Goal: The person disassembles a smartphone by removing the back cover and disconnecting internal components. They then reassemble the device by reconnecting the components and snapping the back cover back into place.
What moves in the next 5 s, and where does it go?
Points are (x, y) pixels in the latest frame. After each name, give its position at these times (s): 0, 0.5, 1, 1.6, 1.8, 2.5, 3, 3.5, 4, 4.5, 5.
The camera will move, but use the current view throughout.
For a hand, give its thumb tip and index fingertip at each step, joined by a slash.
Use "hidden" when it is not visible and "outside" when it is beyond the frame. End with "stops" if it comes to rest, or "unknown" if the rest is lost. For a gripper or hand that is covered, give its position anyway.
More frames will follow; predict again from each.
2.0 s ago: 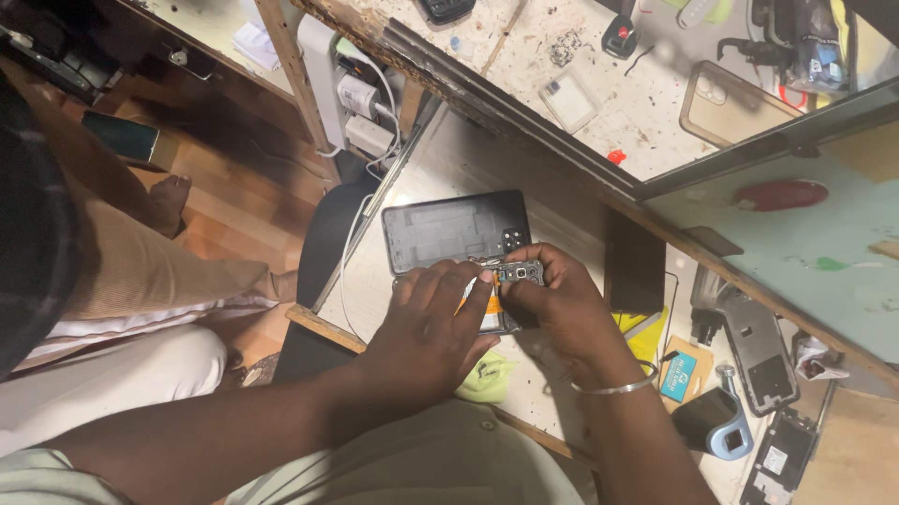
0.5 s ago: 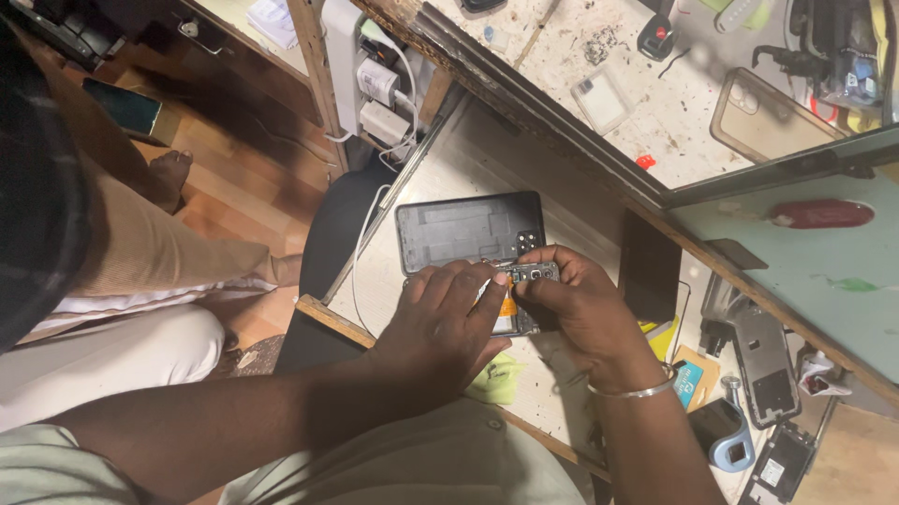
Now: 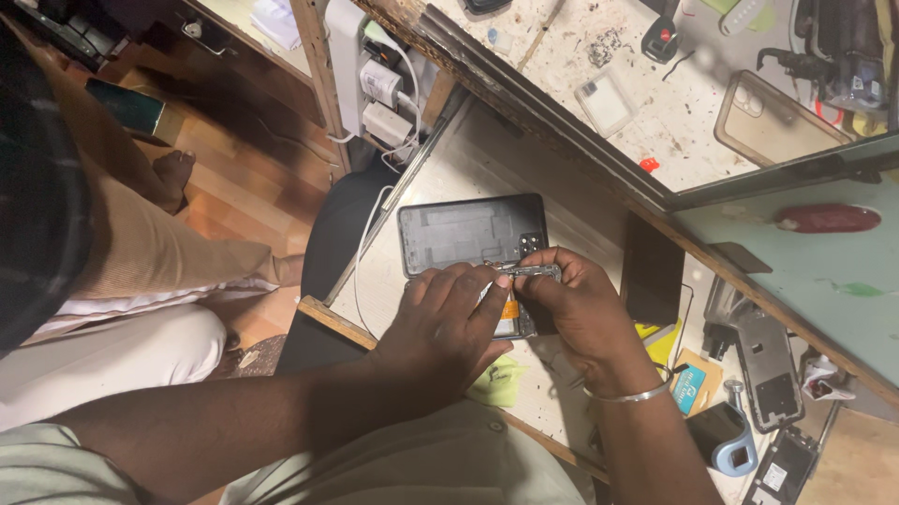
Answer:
black phone back cover: (473, 233) (473, 233) (473, 233) (473, 233) (476, 240) (501, 240) (500, 243) (512, 240) (521, 232) (530, 233) (542, 241)
opened smartphone with exposed battery: (510, 306) (510, 308) (512, 310) (474, 314) (472, 313) (487, 321) (489, 320) (510, 323) (512, 321) (513, 325) (518, 331)
left hand: (502, 359)/(503, 279) (503, 360)/(503, 280) (503, 364)/(503, 281) (456, 255)/(438, 193) (457, 260)/(438, 210) (473, 217)/(480, 197) (476, 295)/(486, 255) (511, 281)/(484, 248) (511, 284)/(492, 259) (512, 279)/(505, 257) (518, 288)/(514, 263)
right hand: (522, 280)/(521, 267) (522, 285)/(521, 270) (521, 283)/(522, 274) (520, 283)/(518, 274) (518, 282)/(518, 275) (540, 295)/(532, 246) (542, 294)/(534, 255) (555, 303)/(557, 274) (556, 305)/(557, 287) (554, 314)/(551, 300) (556, 324)/(544, 309)

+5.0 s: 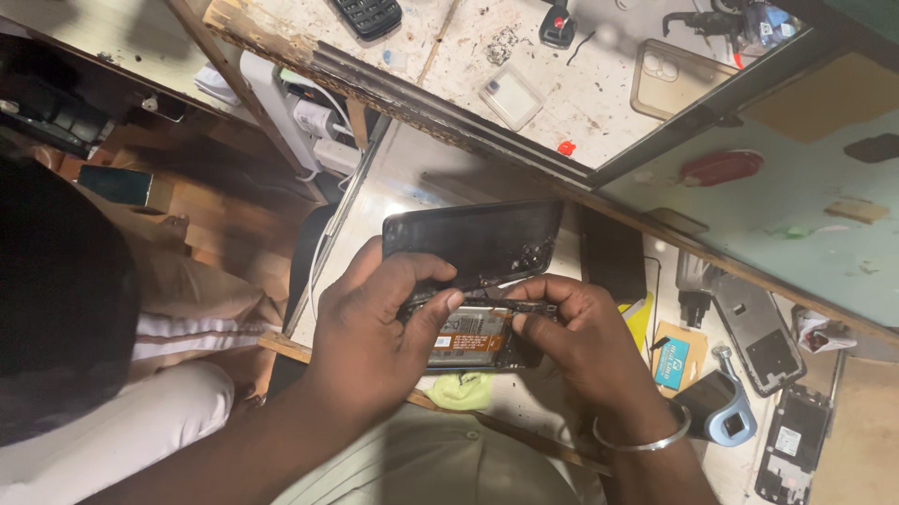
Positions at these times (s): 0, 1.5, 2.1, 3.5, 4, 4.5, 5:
black phone back cover: (472, 245) (462, 241) (469, 245) hidden (514, 357) (509, 350) (523, 352)
opened smartphone with exposed battery: (472, 337) (476, 343) (477, 347) (511, 433) (514, 457) (499, 444) (497, 427)
left hand: (452, 297)/(443, 273) (477, 312)/(440, 258) (476, 319)/(446, 264) (529, 401)/(538, 368) (518, 426)/(492, 373) (509, 399)/(481, 365) (497, 414)/(479, 380)
right hand: (517, 321)/(503, 308) (503, 325)/(495, 309) (501, 324)/(496, 310) (541, 424)/(522, 405) (538, 429)/(526, 410) (524, 419)/(520, 414) (520, 410)/(505, 405)

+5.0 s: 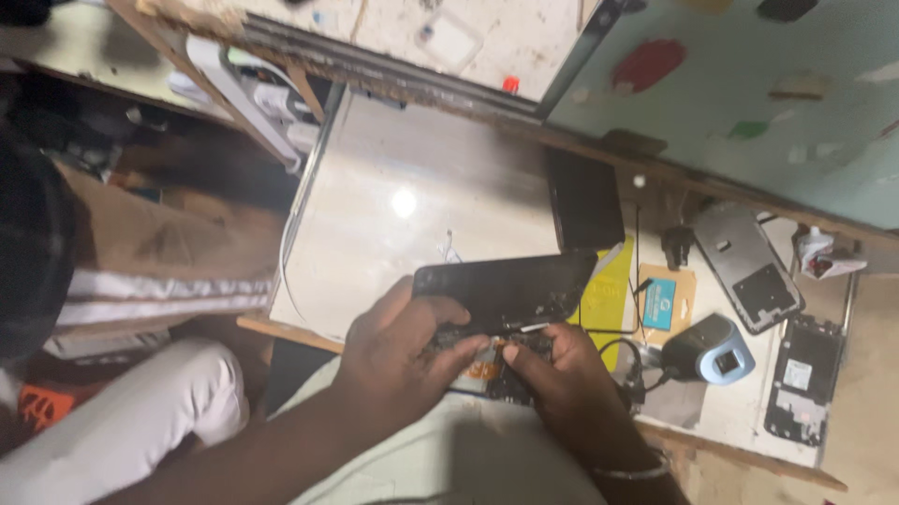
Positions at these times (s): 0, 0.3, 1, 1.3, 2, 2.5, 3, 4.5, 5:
black phone back cover: (503, 290) (488, 291) (484, 283) (481, 287) (482, 281) (493, 287) (469, 280) (494, 305) (503, 308)
opened smartphone with exposed battery: (485, 368) (479, 365) (471, 361) (465, 360) (470, 370) (468, 366) (456, 360) (477, 370) (480, 367)
left hand: (480, 351)/(457, 320) (472, 347)/(451, 327) (459, 327)/(444, 277) (439, 325)/(452, 304) (470, 349)/(471, 328) (444, 334)/(458, 293) (402, 293)/(400, 244) (477, 345)/(457, 290) (474, 341)/(461, 300)
right hand: (510, 351)/(496, 350) (504, 343)/(494, 343) (500, 342)/(494, 343) (500, 342)/(493, 342) (492, 346)/(487, 345) (495, 344)/(488, 344) (497, 342)/(490, 342) (498, 345)/(478, 338) (498, 340)/(476, 343)

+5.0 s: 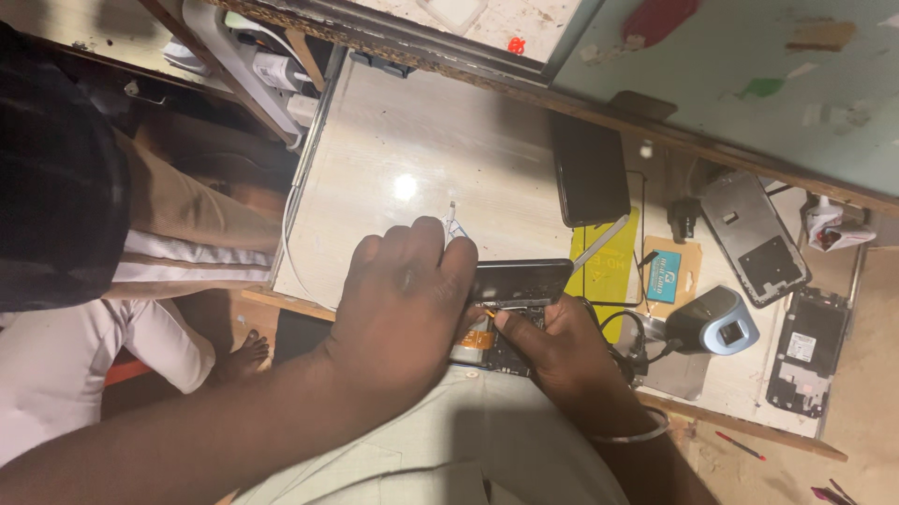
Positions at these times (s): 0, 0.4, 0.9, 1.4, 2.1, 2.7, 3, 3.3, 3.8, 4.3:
left hand: (474, 315)/(460, 273) (471, 302)/(454, 270) (472, 317)/(457, 272) (476, 320)/(457, 270) (476, 309)/(456, 247) (474, 309)/(454, 248) (472, 305)/(452, 244) (472, 306)/(450, 251) (472, 309)/(450, 250) (446, 301)/(455, 261)
right hand: (498, 316)/(477, 319) (498, 317)/(475, 304) (498, 322)/(483, 314) (495, 309)/(477, 309) (495, 311)/(477, 311) (495, 318)/(476, 308) (495, 315)/(472, 300) (493, 309)/(473, 298) (493, 308)/(473, 302) (497, 305)/(480, 292)

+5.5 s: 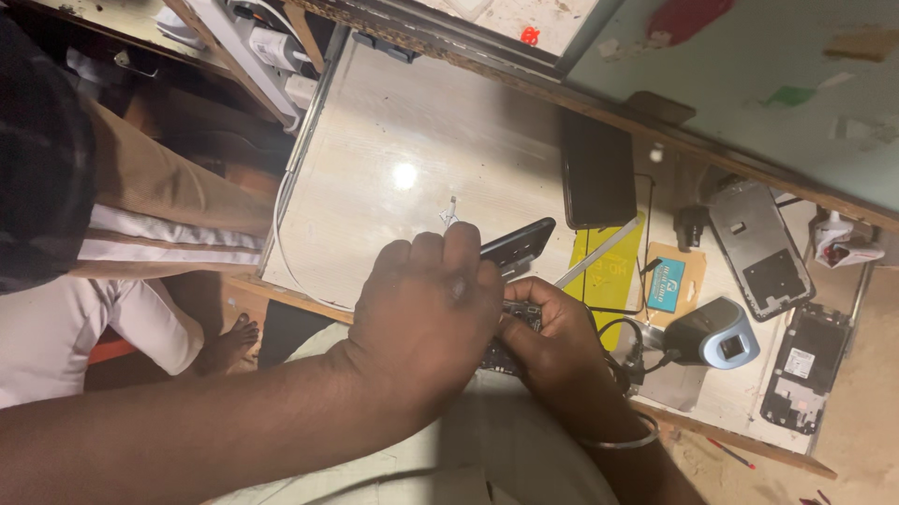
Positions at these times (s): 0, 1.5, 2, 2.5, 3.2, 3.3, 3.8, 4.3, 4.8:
black phone back cover: (510, 248) (500, 254) (467, 257) (457, 244) (462, 250) (461, 249) (455, 257) (447, 257) (439, 233)
opened smartphone with exposed battery: (500, 348) (479, 329) (485, 319) (501, 281) (501, 290) (499, 292) (495, 300) (482, 303) (473, 283)
left hand: (465, 317)/(463, 292) (443, 300)/(462, 277) (460, 276)/(462, 261) (451, 260)/(448, 245) (445, 270)/(440, 257) (444, 269)/(441, 255) (445, 269)/(441, 251) (430, 276)/(424, 250) (425, 289)/(399, 203)
right hand: (491, 316)/(489, 312) (508, 305)/(494, 287) (512, 269)/(514, 270) (503, 226)/(507, 220) (501, 246)/(505, 227) (496, 246)/(502, 224) (499, 246)/(502, 230) (496, 250)/(504, 182) (503, 257)/(529, 200)

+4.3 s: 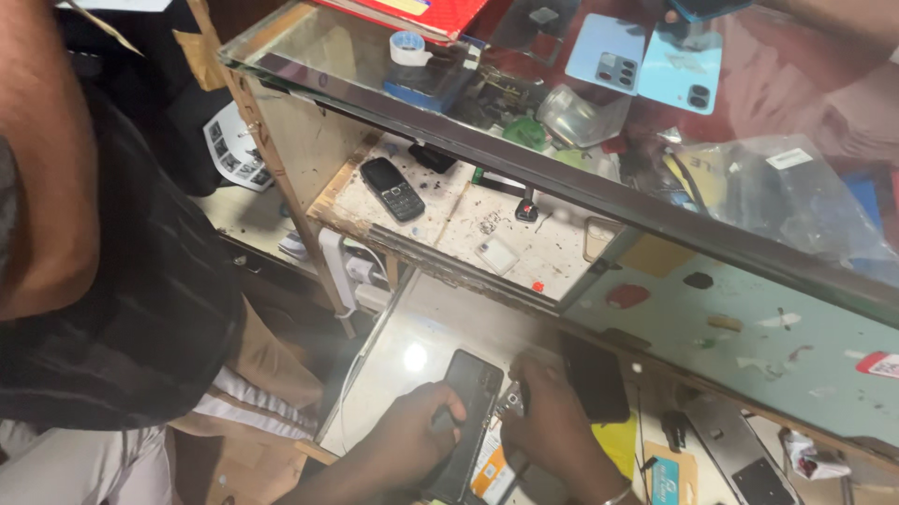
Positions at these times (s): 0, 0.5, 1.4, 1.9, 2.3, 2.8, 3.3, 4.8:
black phone back cover: (464, 421) (461, 399) (446, 414) stops
opened smartphone with exposed battery: (494, 464) (488, 445) (500, 445) stops
left hand: (459, 433)/(455, 411) (459, 442)/(445, 374) (427, 224)/(411, 210) (428, 161)/(412, 137) (420, 146)/(413, 125) (442, 157)/(434, 146) (435, 241)/(424, 244) (588, 298)/(581, 295)
right hand: (509, 417)/(516, 365) (515, 424)/(535, 381) (469, 438)/(477, 412) (467, 434)/(473, 418) (493, 461)/(495, 452) outside outside/(732, 501) (682, 364)/(735, 348)

